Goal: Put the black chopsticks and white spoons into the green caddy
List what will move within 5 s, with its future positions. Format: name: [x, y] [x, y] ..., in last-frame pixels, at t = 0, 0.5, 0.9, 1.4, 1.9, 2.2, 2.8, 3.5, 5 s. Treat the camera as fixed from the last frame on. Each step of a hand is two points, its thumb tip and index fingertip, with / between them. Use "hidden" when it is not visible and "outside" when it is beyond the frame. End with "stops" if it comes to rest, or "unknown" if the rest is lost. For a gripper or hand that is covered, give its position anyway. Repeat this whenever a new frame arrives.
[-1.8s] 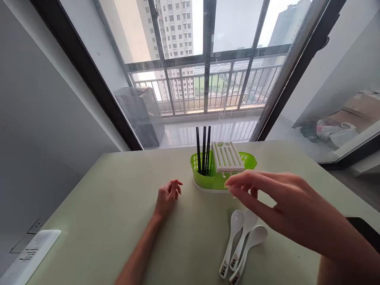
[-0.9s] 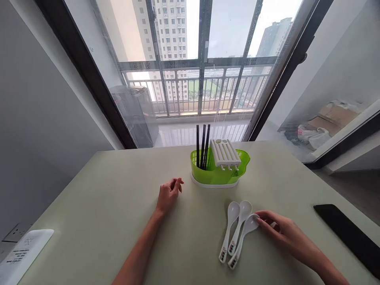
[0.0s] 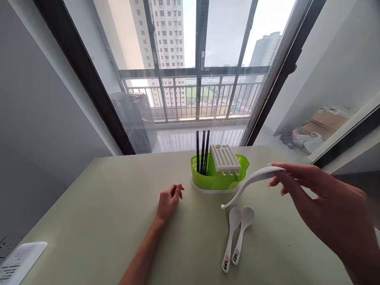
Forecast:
white spoon: [249, 180] [208, 162] [206, 171] [207, 175] stops
white spoon: [242, 231] [242, 231] [242, 231] [242, 231] [242, 231] [242, 231] [251, 231] [204, 155] [200, 171]
right hand: [277, 175]/[272, 169] [220, 163]/[217, 162] [215, 173]/[209, 175] [218, 176]/[209, 178] [238, 190]/[231, 183] [249, 205]/[243, 197] [255, 205]/[253, 210] [218, 149]/[213, 147] [240, 201]/[237, 198]

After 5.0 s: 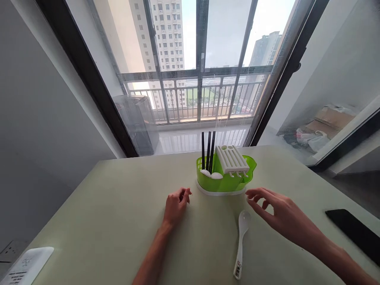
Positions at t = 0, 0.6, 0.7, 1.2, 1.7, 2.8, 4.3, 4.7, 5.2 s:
green utensil caddy: [224, 173] [224, 173] [224, 173] [224, 173] [224, 173] [224, 173] [254, 158] stops
white spoon: [241, 240] [236, 244] [234, 238] [216, 147] hidden [196, 167] [235, 149] stops
right hand: [250, 203]/[246, 199] [237, 212]/[238, 220] [237, 208]/[236, 214] [233, 135]/[230, 134] [197, 160]/[196, 163] [197, 172]/[197, 167] [256, 141]/[253, 140] [233, 175]/[228, 178] [217, 189]/[213, 192]

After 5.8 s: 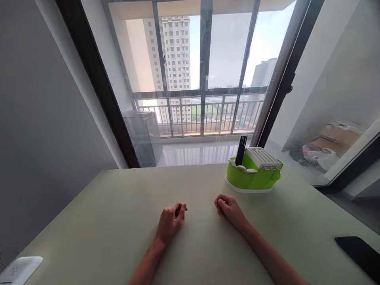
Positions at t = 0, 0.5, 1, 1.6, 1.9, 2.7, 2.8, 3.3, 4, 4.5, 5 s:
green utensil caddy: [254, 173] [254, 173] [254, 173] [254, 173] [254, 173] [254, 173] [254, 173] [254, 173] [254, 173] [253, 172] [244, 173]
right hand: [217, 202]/[217, 207] [220, 202]/[221, 207] [219, 202]/[218, 207] [218, 202]/[217, 206] [218, 203]/[216, 206] [218, 204]/[216, 207] [218, 204]/[216, 207] [218, 203]/[216, 206] [260, 188]/[275, 184] [258, 189]/[270, 179] [255, 189]/[261, 181]

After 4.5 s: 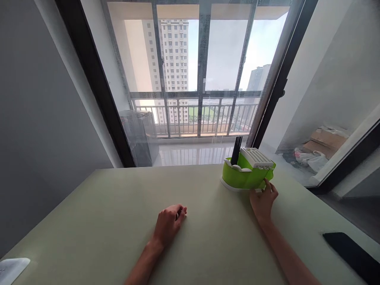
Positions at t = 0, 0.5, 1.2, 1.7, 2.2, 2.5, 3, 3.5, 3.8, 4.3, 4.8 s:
green utensil caddy: [248, 172] [239, 172] [220, 178] [204, 185] [203, 187] [203, 188] [204, 189] stops
bunch of black chopsticks: [236, 151] [236, 151] [236, 151] [236, 151] [236, 151] [236, 151] [236, 151] [203, 168] [203, 164] [131, 172] [97, 259]
left hand: [186, 208]/[184, 218] [186, 208]/[184, 218] [185, 209]/[185, 217] [180, 203]/[179, 201] [176, 200]/[171, 195] [175, 200]/[171, 195] [166, 164]/[166, 164] [199, 154]/[194, 155] [190, 145]/[187, 147] [117, 151]/[117, 151] [120, 208]/[121, 210]
right hand: [252, 188]/[263, 179] [249, 189]/[254, 180] [236, 192]/[235, 188] [219, 199]/[218, 195] [220, 202]/[217, 199] [221, 202]/[217, 199] [222, 202]/[218, 200] [224, 201]/[219, 200] [224, 201]/[219, 200] [224, 202]/[219, 201] [226, 204]/[224, 199]

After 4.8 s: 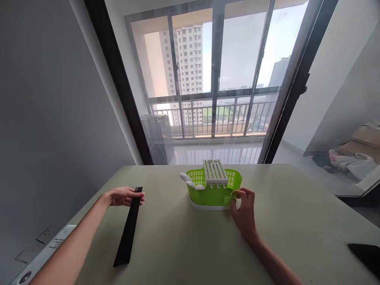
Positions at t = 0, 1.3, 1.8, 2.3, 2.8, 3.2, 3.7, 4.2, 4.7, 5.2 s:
bunch of black chopsticks: [129, 226] [134, 238] stops
white spoon: [200, 188] [200, 188] [200, 188] [200, 188] [201, 186] [201, 186] [199, 184] [195, 175] [162, 177] [155, 219]
white spoon: [191, 184] [191, 184] [191, 184] [191, 184] [193, 183] [194, 183] [193, 180] [193, 175] [159, 179] [149, 219]
white spoon: [185, 177] [185, 177] [185, 177] hidden hidden hidden hidden [190, 173] [157, 179] [146, 224]
left hand: [143, 195]/[143, 197] [146, 184]/[134, 187] [188, 175]/[187, 170] [204, 192]/[199, 182] [206, 191]/[201, 185] [205, 190]/[205, 186] [204, 189]/[202, 186] [194, 167]/[190, 168] [162, 162]/[159, 172] [166, 202]/[154, 208]

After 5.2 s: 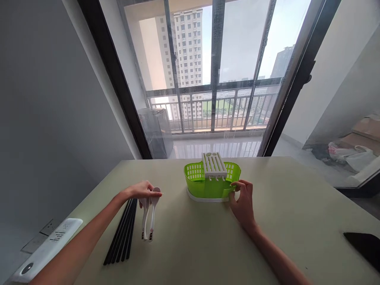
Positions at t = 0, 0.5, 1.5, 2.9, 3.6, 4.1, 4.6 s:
green utensil caddy: [213, 179] [213, 179] [213, 179] [213, 178] [173, 171] [151, 171] [151, 170]
white spoon: [144, 217] [143, 222] [143, 225] stops
left hand: [164, 195]/[153, 201] [164, 200]/[152, 203] [165, 203]/[155, 202] [233, 179]/[225, 159] [175, 164]/[176, 153] [155, 164]/[155, 153] [231, 211]/[234, 209]
right hand: [233, 192]/[232, 186] [234, 192]/[232, 186] [235, 192]/[233, 186] [239, 191]/[243, 185] [238, 190]/[241, 185] [228, 193]/[226, 193] unknown

